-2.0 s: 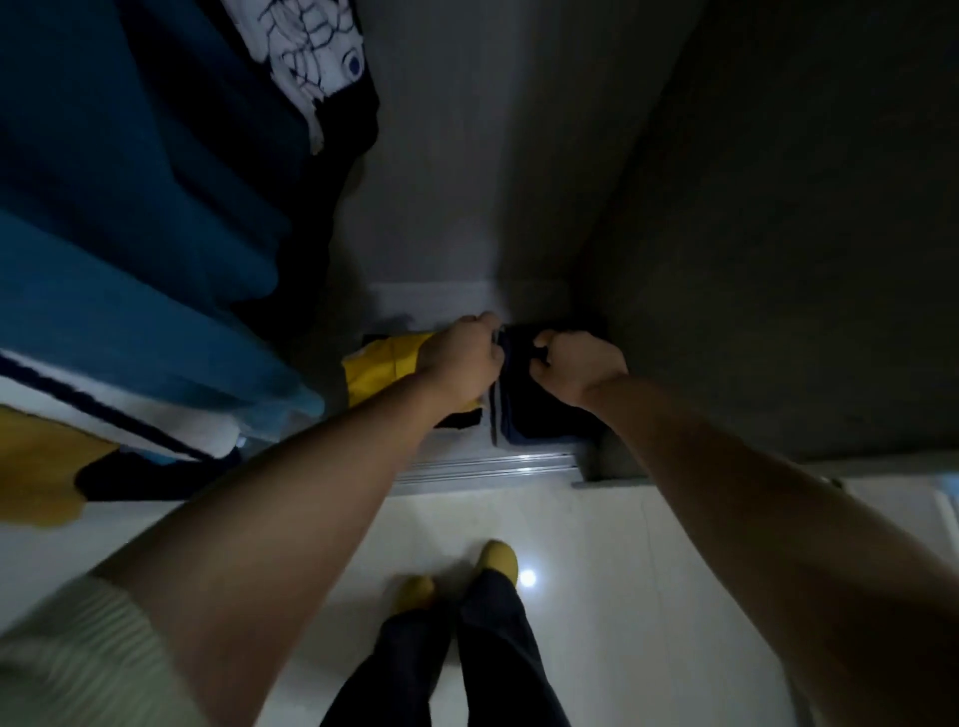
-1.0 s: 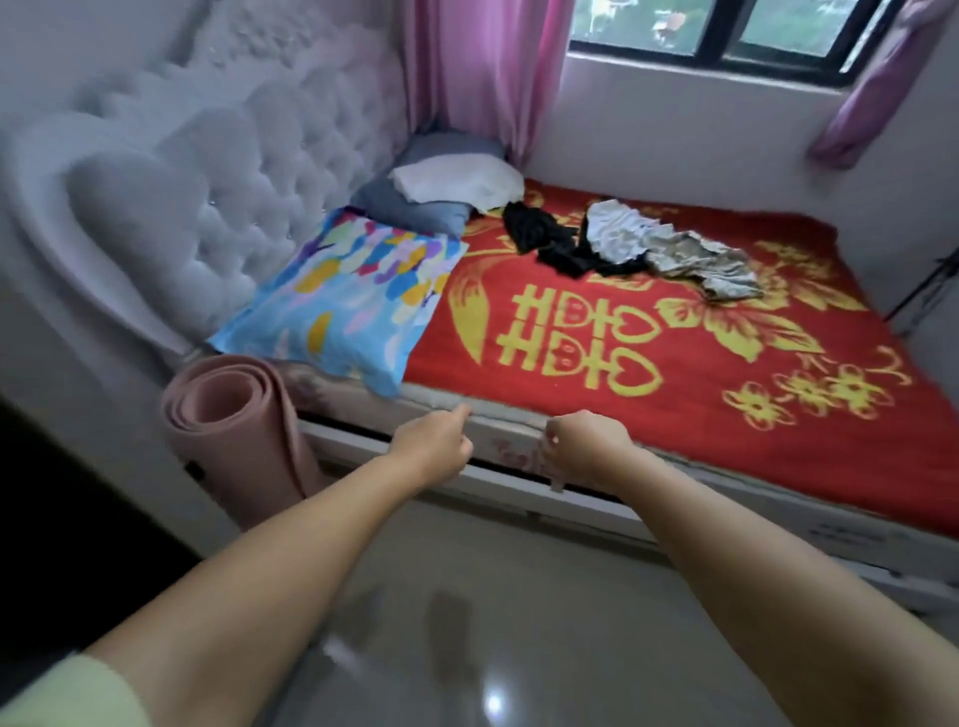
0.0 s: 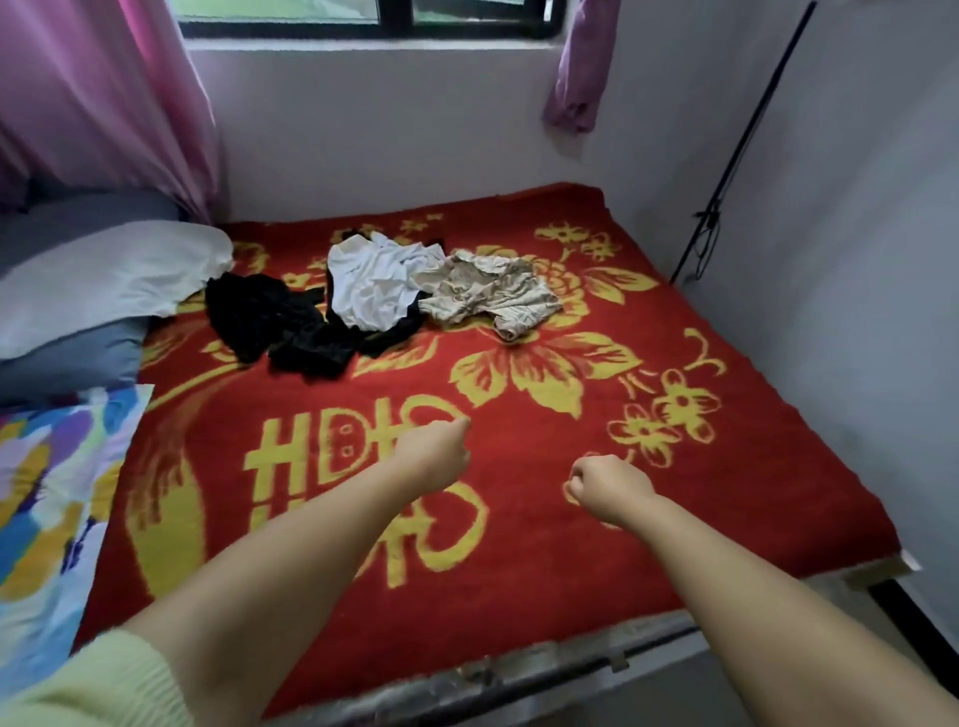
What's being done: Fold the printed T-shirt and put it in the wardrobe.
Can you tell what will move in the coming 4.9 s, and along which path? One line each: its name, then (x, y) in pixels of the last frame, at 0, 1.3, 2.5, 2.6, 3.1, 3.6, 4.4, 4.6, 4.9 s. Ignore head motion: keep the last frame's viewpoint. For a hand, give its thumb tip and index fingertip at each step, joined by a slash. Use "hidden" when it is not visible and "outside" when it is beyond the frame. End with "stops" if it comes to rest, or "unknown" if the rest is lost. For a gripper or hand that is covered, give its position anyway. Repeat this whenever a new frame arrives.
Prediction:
beige letter-print shirt: (491, 291) (502, 291) (473, 265) (467, 253) (491, 237) (513, 221) (526, 185) (516, 213) (512, 218)
left hand: (461, 439)/(466, 412) (505, 334)/(511, 333) (478, 68)/(480, 86) (484, 20)/(484, 40) (462, 14)/(466, 24) (445, 21)/(455, 19) outside outside/(429, 15) outside
right hand: (577, 472)/(574, 478) (557, 394)/(556, 386) (517, 71)/(504, 87) (513, 12)/(497, 34) (571, 54)/(564, 69) (601, 26)/(580, 43) outside outside outside

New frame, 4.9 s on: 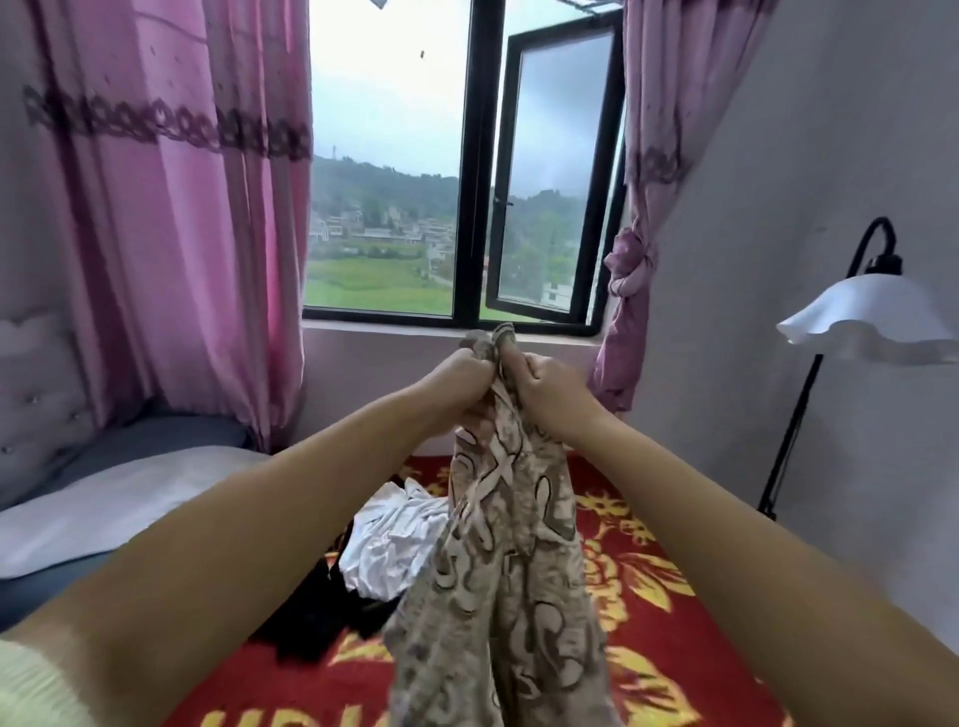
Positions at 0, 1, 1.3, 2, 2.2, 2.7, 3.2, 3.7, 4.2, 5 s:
beige letter-print shirt: (502, 555) (500, 537) (502, 533) (552, 485) (572, 428) outside outside outside outside outside
left hand: (493, 373)/(511, 387) (507, 370)/(516, 353) (473, 363)/(484, 343) (458, 326)/(453, 323) (474, 330)/(470, 320) outside outside outside outside outside
right hand: (496, 347)/(496, 373) (561, 525)/(552, 516) (598, 490)/(585, 510) (682, 426)/(672, 432) (701, 426)/(698, 419) outside outside outside outside outside

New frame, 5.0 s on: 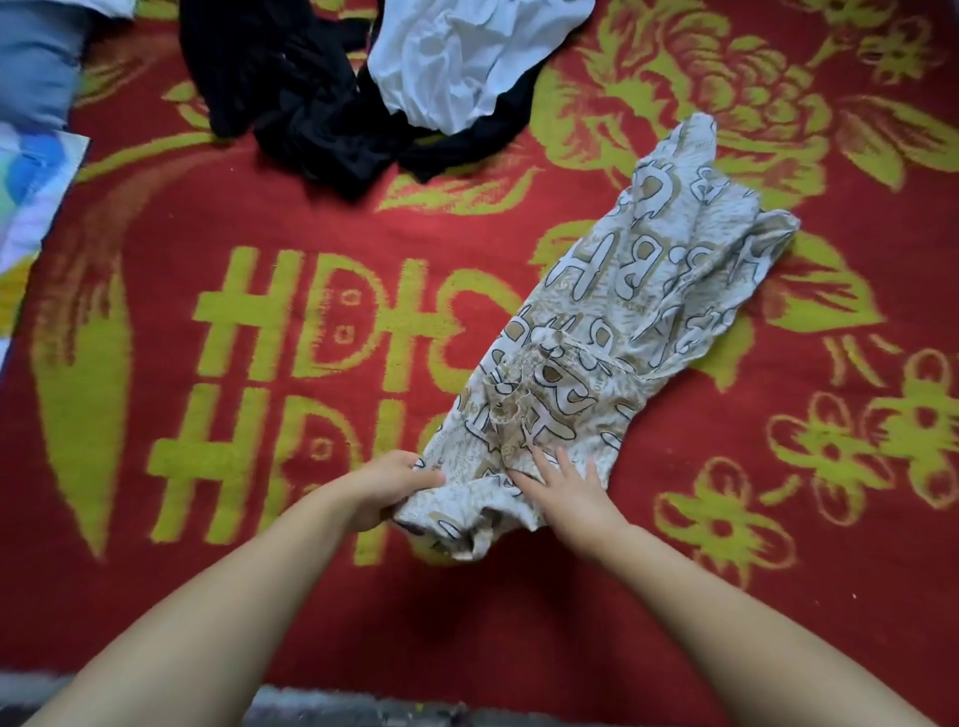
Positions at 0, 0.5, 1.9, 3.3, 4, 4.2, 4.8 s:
beige letter-print shirt: (584, 352) (617, 388) (595, 444) (603, 422) (602, 422) (596, 423) (583, 295)
left hand: (444, 481)/(444, 489) (511, 369)/(548, 407) (553, 401)/(552, 372) (589, 358)/(581, 333) (585, 470)/(590, 402) (534, 478)/(578, 426) (482, 338)/(554, 257)
right hand: (558, 505)/(511, 460) (637, 481)/(627, 452) (637, 454)/(641, 411) (646, 389)/(637, 340) (610, 482)/(613, 420) (617, 503)/(600, 431) (654, 336)/(586, 257)

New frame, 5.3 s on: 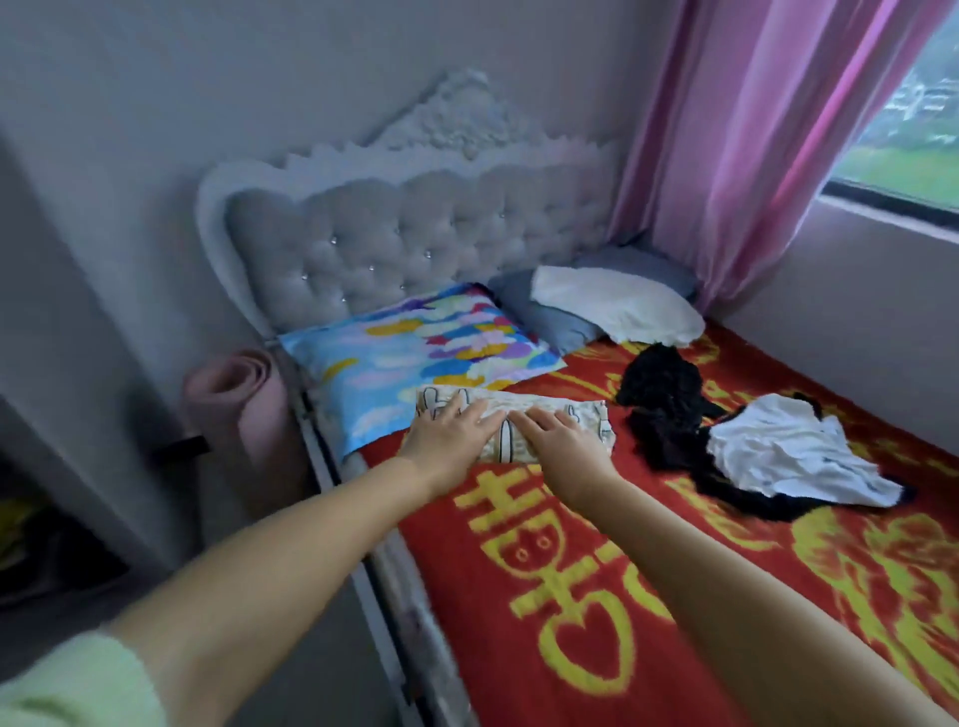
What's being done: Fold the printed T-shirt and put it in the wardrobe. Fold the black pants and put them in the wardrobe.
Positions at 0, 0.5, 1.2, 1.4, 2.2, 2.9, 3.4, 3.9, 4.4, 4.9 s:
beige letter-print shirt: (512, 424) outside outside outside outside outside outside outside outside hidden
left hand: (458, 434)/(502, 398) outside outside outside outside outside outside outside outside outside
right hand: (551, 454)/(511, 404) outside outside outside outside outside outside outside outside outside

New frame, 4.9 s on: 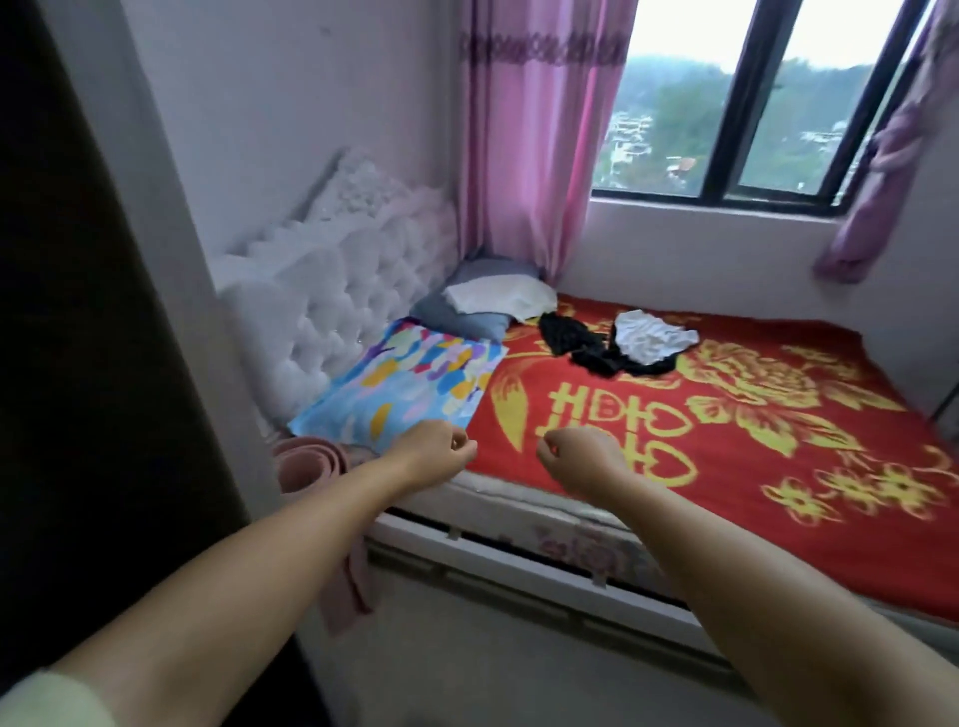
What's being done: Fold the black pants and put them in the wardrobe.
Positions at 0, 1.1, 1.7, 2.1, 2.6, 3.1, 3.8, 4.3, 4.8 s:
black garment with white label: (577, 342) (577, 342) (577, 342) (577, 342) (577, 342) (574, 355) (587, 386) (604, 398) (593, 402)
white T-shirt with dark print: (652, 337) (652, 337) (652, 337) (652, 337) (652, 337) (629, 345) (645, 384) (677, 432) (677, 446)
black pants with elastic waistband: (647, 366) (647, 366) (647, 366) (647, 366) (647, 366) (661, 340) (653, 333) (633, 354) (633, 354)
left hand: (474, 444)/(454, 466) (638, 328)/(630, 339) (585, 332)/(583, 340) (611, 357)/(608, 352) (621, 362)/(635, 350) (595, 374)/(609, 369) (642, 419)/(637, 418) (685, 445)/(680, 452) (615, 456)/(611, 455)
right hand: (539, 438)/(558, 467) (702, 335)/(712, 343) (643, 341)/(649, 346) (638, 376)/(639, 382) (635, 392)/(638, 388) (640, 403)/(641, 398) (654, 425)/(655, 425) (729, 475)/(721, 478) (673, 453)/(666, 457)

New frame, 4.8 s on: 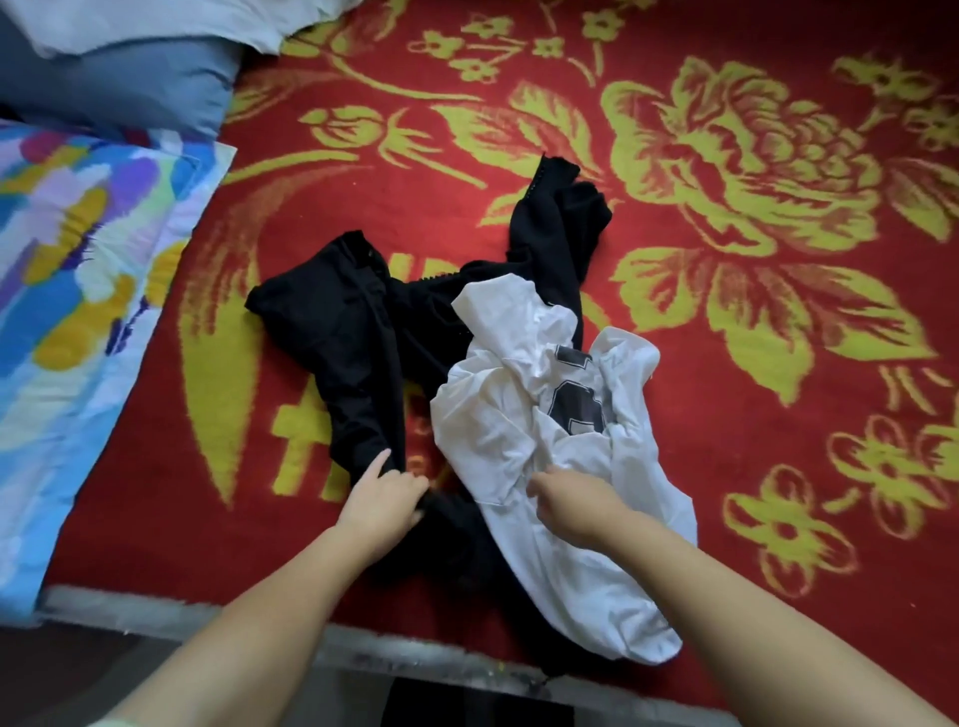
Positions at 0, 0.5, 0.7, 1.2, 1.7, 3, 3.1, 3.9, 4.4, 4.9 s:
black garment with white label: (357, 382) (251, 195) (266, 184) outside outside outside outside hidden hidden hidden
left hand: (420, 499)/(416, 484) outside outside unknown
right hand: (540, 495)/(528, 487) (282, 137)/(278, 128) outside unknown

